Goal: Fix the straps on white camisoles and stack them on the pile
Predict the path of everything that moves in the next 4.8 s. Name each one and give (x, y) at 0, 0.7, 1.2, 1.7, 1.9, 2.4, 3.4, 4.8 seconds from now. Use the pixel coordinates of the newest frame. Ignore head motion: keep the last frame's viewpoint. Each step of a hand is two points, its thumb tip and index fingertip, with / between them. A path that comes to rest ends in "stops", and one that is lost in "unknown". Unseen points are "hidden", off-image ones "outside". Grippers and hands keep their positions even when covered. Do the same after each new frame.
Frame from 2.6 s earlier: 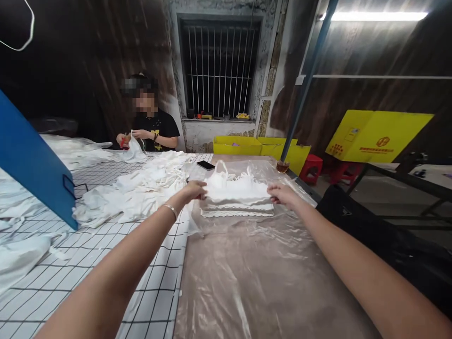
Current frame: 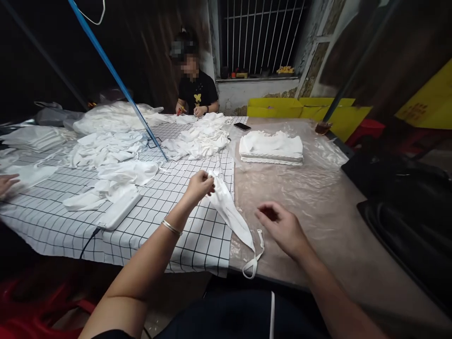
white camisole: (227, 207) (269, 217) (274, 201) (275, 233) (267, 231) (279, 229) (293, 206) (259, 169)
left hand: (214, 180)/(211, 181) (243, 199)/(242, 199) (226, 189)/(231, 186) (240, 212)/(237, 214) (244, 229)/(237, 221) (226, 223)/(233, 221) (294, 175)/(289, 175) (241, 135)/(234, 138)
right hand: (253, 213)/(254, 208) (293, 201)/(293, 200) (327, 207)/(327, 201) (297, 218)/(301, 220) (274, 236)/(279, 229) (324, 232)/(326, 234) (338, 162)/(344, 157) unknown

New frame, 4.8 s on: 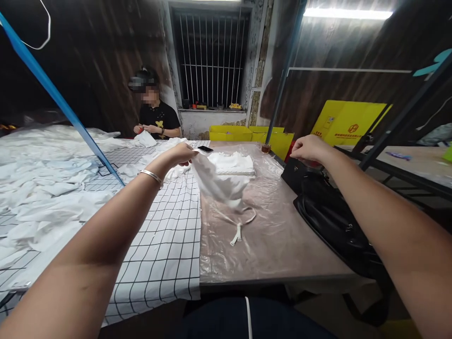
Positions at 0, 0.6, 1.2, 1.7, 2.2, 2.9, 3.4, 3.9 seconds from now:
white camisole: (219, 184) (237, 191) (235, 169) (240, 166) (244, 228) (252, 245) stops
left hand: (202, 157)/(195, 160) (208, 151)/(213, 152) (194, 156)/(195, 154) (202, 168)/(202, 164) (201, 246)/(205, 233) (200, 268)/(209, 264) (207, 273)/(211, 264) (220, 281)/(224, 261)

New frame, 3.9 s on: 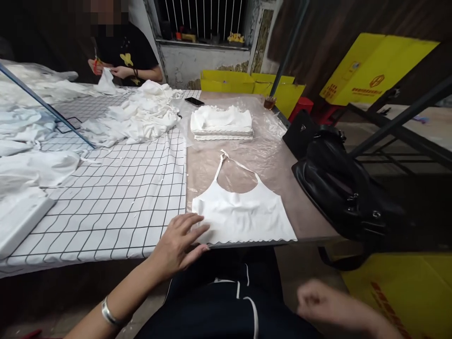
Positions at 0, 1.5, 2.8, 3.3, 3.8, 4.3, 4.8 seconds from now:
white camisole: (242, 215) (235, 208) (231, 217) (235, 217) stops
left hand: (204, 246)/(210, 227) (221, 188)/(238, 196) (217, 200)/(212, 199) (220, 206)/(217, 206) (221, 205)/(217, 209) (220, 203)/(216, 210) (227, 240)/(230, 220)

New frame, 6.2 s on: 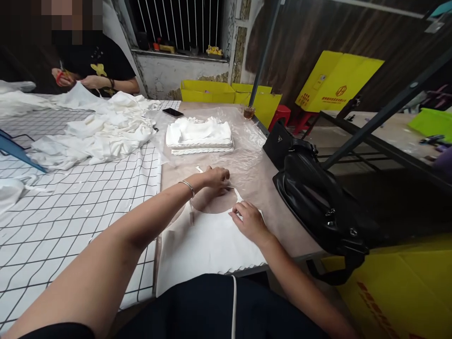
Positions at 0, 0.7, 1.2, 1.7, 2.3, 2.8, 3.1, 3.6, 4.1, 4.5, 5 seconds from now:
white camisole: (214, 242) (218, 243) (216, 246) (219, 242) (221, 244) (222, 246) (222, 247) (222, 247) (221, 247) (221, 248) (219, 240)
left hand: (227, 185)/(226, 183) (236, 194)/(239, 188) (247, 204)/(257, 203) (246, 192)/(245, 192) (225, 207)/(231, 200) (233, 225)/(230, 222) (235, 223)/(232, 224) (233, 221)/(232, 226) (233, 222)/(230, 228) (234, 224)/(231, 226) (181, 238)/(174, 233)
right hand: (232, 212)/(233, 215) (241, 194)/(234, 207) (253, 201)/(250, 209) (267, 242)/(261, 245) (253, 218)/(251, 220) (238, 208)/(242, 204) (236, 216)/(237, 207) (236, 220)/(236, 214) (229, 218)/(235, 215) (228, 198)/(234, 195) (255, 204)/(265, 205)

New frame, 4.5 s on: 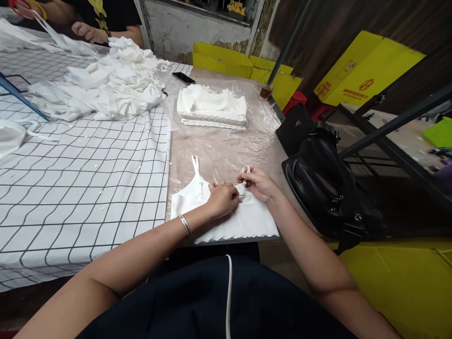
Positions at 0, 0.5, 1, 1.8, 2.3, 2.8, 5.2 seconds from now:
white camisole: (226, 218) (226, 210) (228, 213) (219, 67) (216, 100) (214, 100) (213, 103)
left hand: (239, 200)/(236, 201) (190, 203)/(182, 198) (182, 214)/(169, 221) (183, 56)/(178, 49) (186, 111)/(183, 98) (192, 95)/(192, 84) (114, 103)/(105, 103)
right hand: (239, 173)/(244, 171) (263, 183)/(273, 185) (273, 207)/(280, 209) (249, 75)/(254, 72) (242, 110)/(243, 107) (208, 105)/(214, 92) unknown

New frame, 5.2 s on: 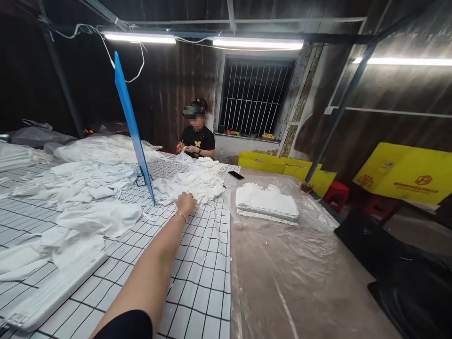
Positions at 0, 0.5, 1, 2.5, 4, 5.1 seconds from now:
white camisole: (186, 191) (199, 191) outside outside outside outside
left hand: (199, 197)/(195, 197) (211, 155)/(207, 160) (305, 287)/(299, 265) (311, 318)/(296, 299) (271, 267)/(268, 257) outside

